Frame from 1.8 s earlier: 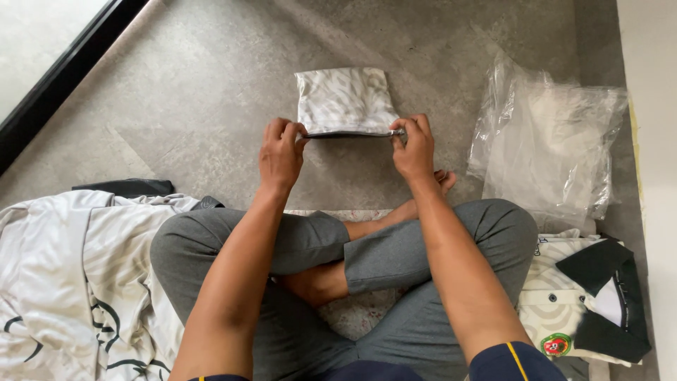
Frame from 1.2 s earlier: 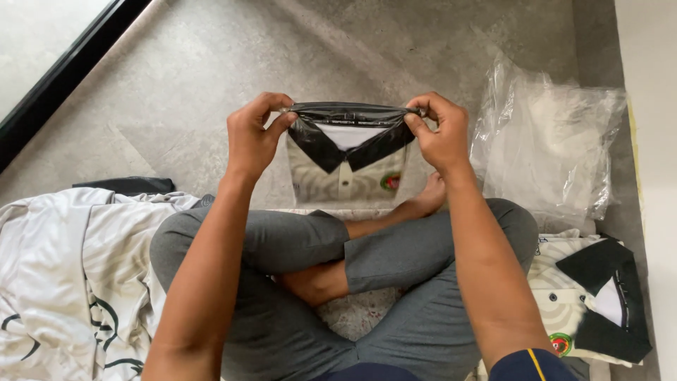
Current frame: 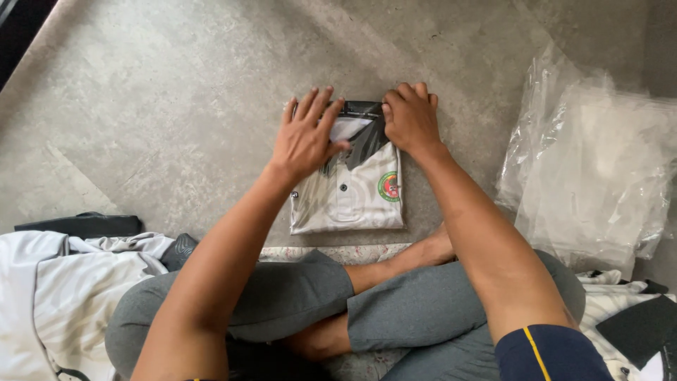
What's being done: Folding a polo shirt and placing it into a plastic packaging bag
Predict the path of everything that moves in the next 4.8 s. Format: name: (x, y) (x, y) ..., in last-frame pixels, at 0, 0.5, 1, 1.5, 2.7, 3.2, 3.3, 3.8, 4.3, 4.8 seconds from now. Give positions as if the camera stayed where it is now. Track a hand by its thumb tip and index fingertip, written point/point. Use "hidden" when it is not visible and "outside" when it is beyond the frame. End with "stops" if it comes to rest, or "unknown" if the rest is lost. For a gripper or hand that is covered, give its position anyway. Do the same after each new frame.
left hand: (354, 143)/(341, 99) (355, 154)/(344, 107) (356, 154)/(344, 108) (355, 155)/(343, 108) (356, 149)/(342, 111) (356, 148)/(343, 109) (356, 151)/(343, 112) (364, 155)/(344, 112) (367, 154)/(345, 109) (354, 138)/(342, 110)
right hand: (384, 109)/(386, 105) (349, 137)/(355, 110) (339, 156)/(350, 121) (339, 159)/(350, 123) (298, 251)/(287, 217) (306, 249)/(299, 222) (307, 255)/(296, 225) (337, 193)/(343, 170) (339, 187)/(372, 151) (360, 159)/(383, 132)

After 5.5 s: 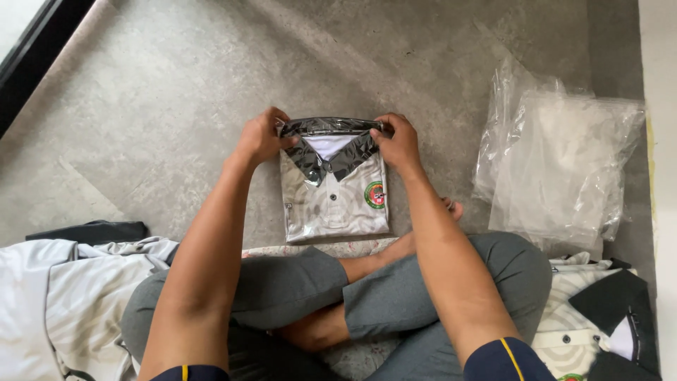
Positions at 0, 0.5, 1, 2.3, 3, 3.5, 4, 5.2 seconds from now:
cream polo shirt in clear plastic bag: (334, 181) (343, 182) (476, 215) outside outside outside outside outside
left hand: (297, 141)/(286, 121) (296, 128)/(292, 125) (415, 168)/(403, 162) outside outside outside outside outside
right hand: (370, 132)/(374, 121) (394, 136)/(399, 125) (576, 204)/(575, 190) outside outside outside outside outside

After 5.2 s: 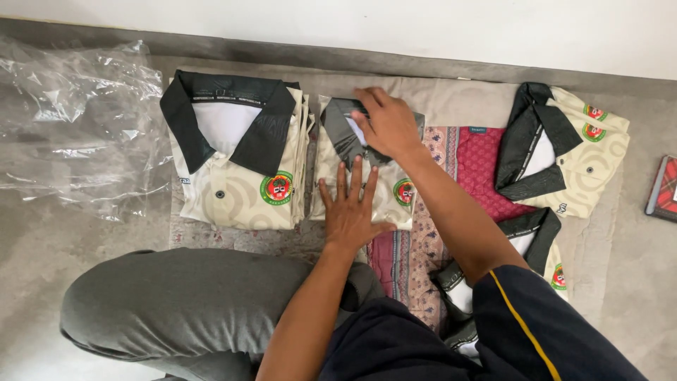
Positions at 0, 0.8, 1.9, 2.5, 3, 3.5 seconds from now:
left hand: (396, 228)/(375, 168) (392, 218)/(374, 165) (392, 234)/(400, 183) (395, 235)/(407, 195) (379, 204)/(335, 171) (359, 240)/(334, 192)

